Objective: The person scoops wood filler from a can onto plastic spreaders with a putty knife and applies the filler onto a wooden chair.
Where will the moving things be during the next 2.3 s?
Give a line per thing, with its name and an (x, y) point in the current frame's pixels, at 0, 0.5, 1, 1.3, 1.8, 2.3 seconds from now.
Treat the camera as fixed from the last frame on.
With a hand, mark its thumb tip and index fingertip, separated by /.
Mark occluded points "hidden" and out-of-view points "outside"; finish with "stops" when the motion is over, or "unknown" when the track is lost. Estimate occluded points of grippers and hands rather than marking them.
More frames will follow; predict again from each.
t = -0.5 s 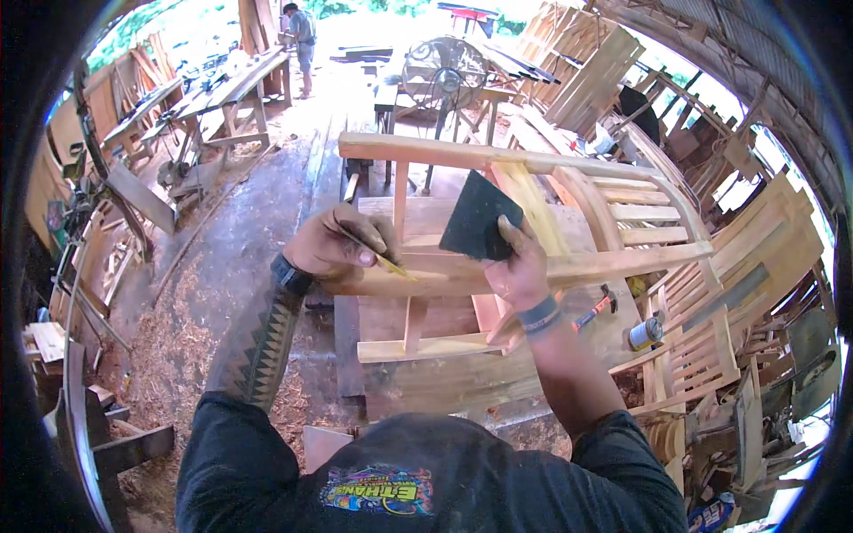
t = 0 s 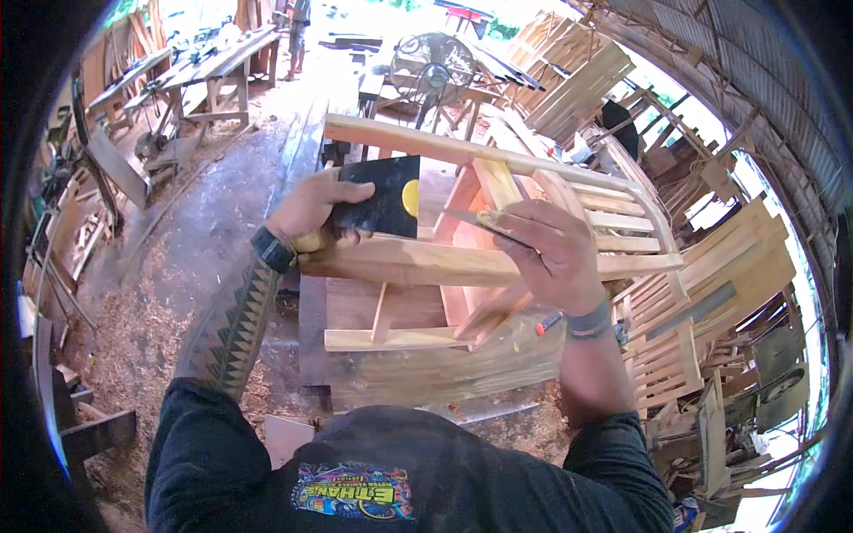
dark plastic spreader: (493, 231) (442, 216) (437, 346) (403, 335) (409, 350) (402, 342)
left hand: (370, 182)/(379, 187) (382, 187)/(389, 187) (376, 172)/(379, 177) (371, 180)/(375, 179) (380, 179)/(389, 175) (383, 186)/(394, 164)
right hand: (502, 237)/(492, 217) (473, 216)/(445, 202) (453, 340)/(440, 337) (409, 342)/(403, 338) (409, 361)/(402, 344) (412, 348)/(404, 342)

